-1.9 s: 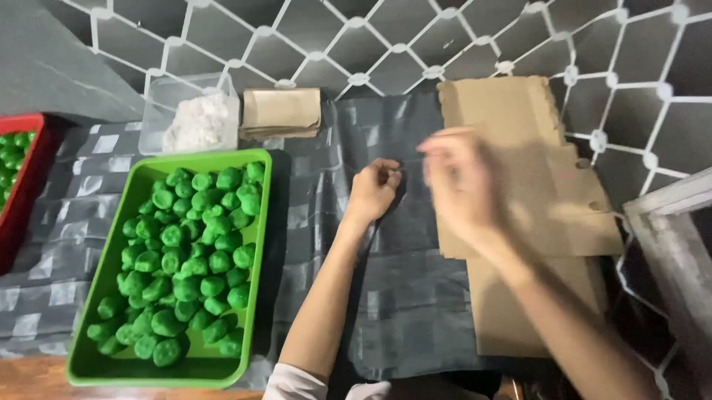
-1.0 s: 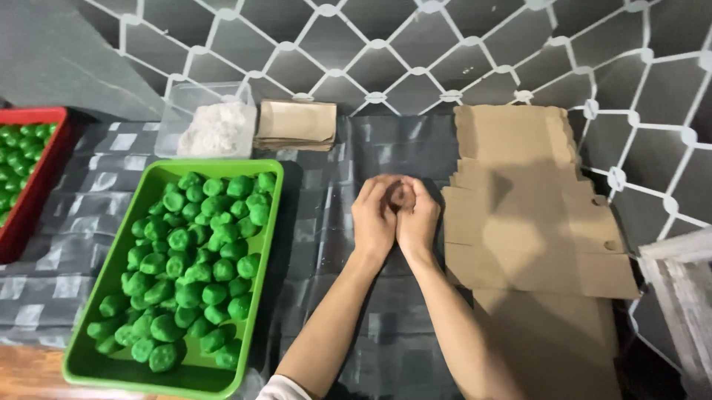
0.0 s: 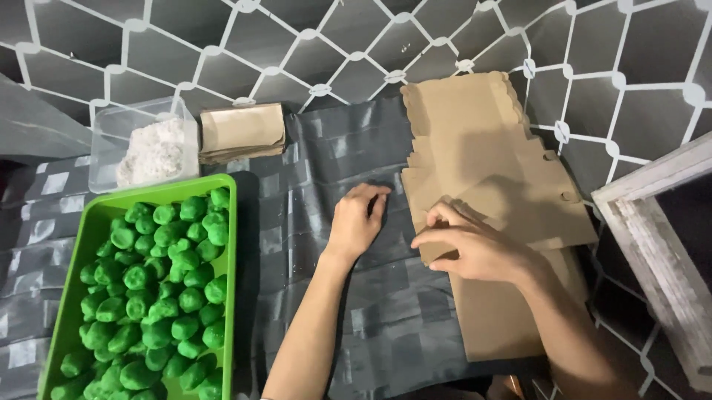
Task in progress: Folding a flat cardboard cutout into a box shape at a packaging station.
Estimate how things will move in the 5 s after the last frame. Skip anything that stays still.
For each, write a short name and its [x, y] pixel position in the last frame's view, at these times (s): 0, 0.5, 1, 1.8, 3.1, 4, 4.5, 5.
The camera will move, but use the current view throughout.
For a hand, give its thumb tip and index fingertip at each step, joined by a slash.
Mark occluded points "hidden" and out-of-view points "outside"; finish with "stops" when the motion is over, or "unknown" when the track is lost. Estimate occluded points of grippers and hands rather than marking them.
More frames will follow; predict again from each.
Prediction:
flat brown cardboard box cutout: [484, 172] [484, 172] [483, 171] [522, 159] [361, 207] [382, 193] [370, 193] [368, 193]
left hand: [382, 196]/[390, 191] [384, 198]/[389, 194] [387, 200]/[390, 198] [437, 225]/[439, 233] [357, 200]/[339, 164] [408, 199]/[383, 159] [407, 201]/[390, 165] [422, 212]/[404, 175]
right hand: [431, 265]/[415, 248] [453, 255]/[440, 236] [459, 231]/[447, 233] [529, 167]/[539, 183] [427, 250]/[425, 215] [443, 203]/[433, 186] [454, 249]/[461, 214] [405, 303]/[412, 265]

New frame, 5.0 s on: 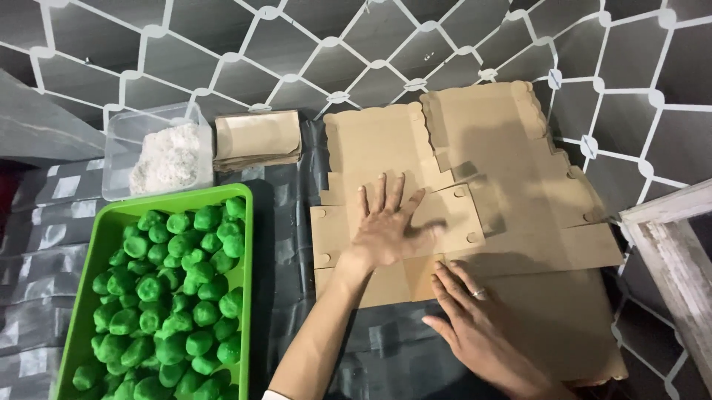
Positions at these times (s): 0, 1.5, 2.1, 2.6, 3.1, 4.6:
left hand: [445, 228]/[424, 187] [427, 262]/[421, 190] [427, 263]/[420, 190] [427, 263]/[421, 191] [426, 262]/[419, 191] [424, 258]/[418, 191]
right hand: [424, 321]/[432, 282] [422, 324]/[439, 285] [422, 311]/[437, 279] [420, 315]/[433, 285] [423, 317]/[438, 284] [425, 306]/[439, 274]

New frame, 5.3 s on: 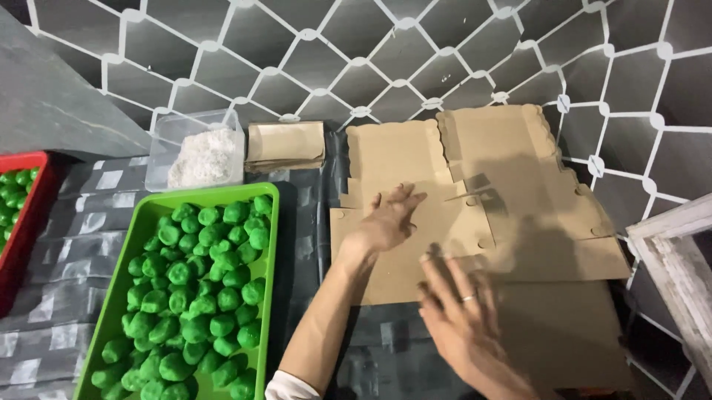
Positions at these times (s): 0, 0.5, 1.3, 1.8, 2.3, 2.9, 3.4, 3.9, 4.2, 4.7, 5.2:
left hand: [406, 228]/[424, 196] [375, 216]/[373, 191] [377, 220]/[365, 182] [377, 266]/[384, 235] [378, 267]/[387, 233] [380, 267]/[387, 234] [377, 267]/[387, 232] [379, 265]/[386, 232] [384, 272]/[386, 233] [376, 262]/[386, 232] [378, 264]/[386, 231]
right hand: [423, 308]/[422, 289] [450, 299]/[455, 270] [391, 301]/[393, 276] [378, 299]/[380, 269] [381, 302]/[380, 273] [374, 303]/[377, 268] [370, 315]/[381, 271] [376, 322]/[383, 283] [375, 312]/[380, 275] [374, 305]/[395, 305] [376, 305]/[394, 298]

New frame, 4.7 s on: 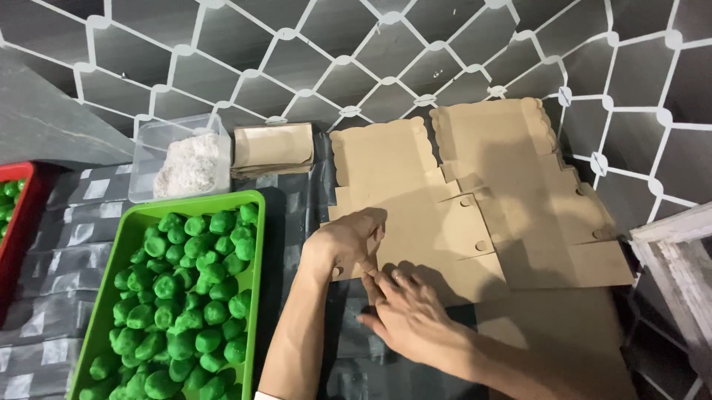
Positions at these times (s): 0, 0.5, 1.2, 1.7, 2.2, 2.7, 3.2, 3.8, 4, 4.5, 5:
left hand: [364, 272]/[374, 240] [367, 274]/[374, 240] [368, 278]/[375, 240] [367, 278]/[375, 239] [367, 278]/[375, 241] [368, 278]/[375, 240] [387, 245]/[377, 238] [381, 248]/[376, 236] [386, 221]/[376, 227] [360, 269]/[374, 238] [387, 219]/[361, 231]
right hand: [362, 317]/[386, 314] [365, 316]/[385, 306] [361, 362]/[371, 308] [362, 356]/[372, 304] [360, 360]/[370, 307] [361, 358]/[369, 309] [362, 357]/[369, 311] [379, 333]/[392, 319] [389, 329]/[392, 294] [405, 319]/[372, 314] [455, 291]/[406, 271]

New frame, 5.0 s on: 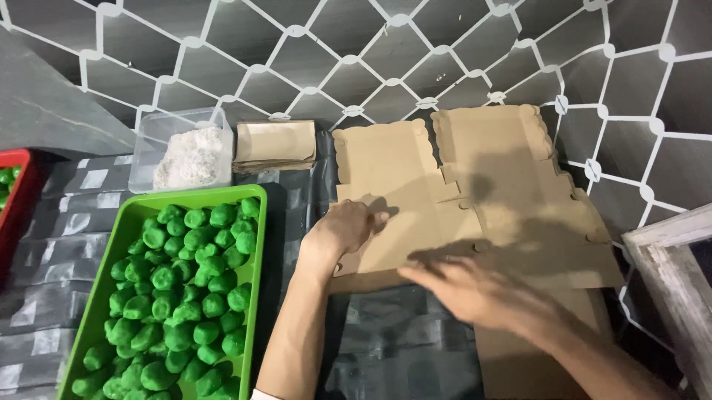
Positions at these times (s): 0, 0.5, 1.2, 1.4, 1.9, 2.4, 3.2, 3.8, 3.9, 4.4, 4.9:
left hand: [387, 217]/[361, 229] [375, 256]/[358, 221] [372, 257]/[361, 242] [371, 253]/[365, 244] [376, 252]/[366, 241] [375, 252]/[365, 238] [374, 257]/[361, 241] [371, 256]/[361, 245] [373, 257]/[363, 246] [375, 255]/[366, 246] [373, 256]/[361, 237]
right hand: [452, 289]/[404, 269] [435, 241]/[422, 243] [432, 261]/[426, 263] [466, 266]/[443, 268] [428, 277]/[404, 275] [404, 277]/[392, 273] [407, 275]/[403, 279] [496, 269]/[459, 275] [467, 259]/[429, 269] [413, 263]/[431, 262] [414, 270]/[409, 276]

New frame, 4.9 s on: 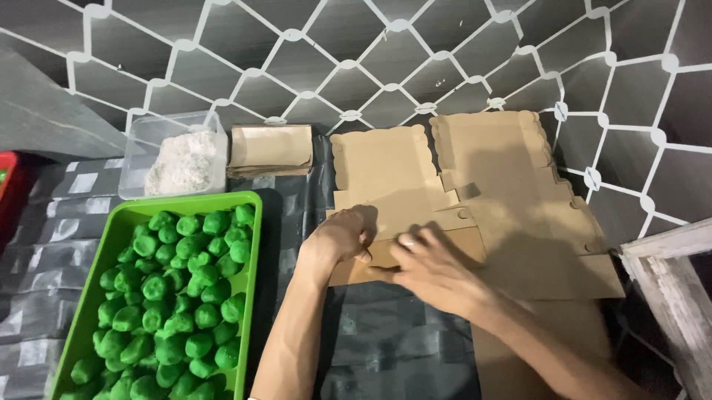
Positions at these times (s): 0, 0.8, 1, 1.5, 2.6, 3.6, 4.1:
left hand: [370, 263]/[358, 242] [374, 265]/[360, 252] [370, 262]/[358, 250] [373, 266]/[363, 256] [405, 270]/[382, 246] [398, 283]/[386, 250] [404, 279]/[396, 247]
right hand: [412, 279]/[407, 285] [408, 286]/[402, 292] [393, 288]/[395, 293] [445, 275]/[418, 278] [444, 312]/[430, 307] [464, 218]/[462, 207] [459, 240]/[464, 207]

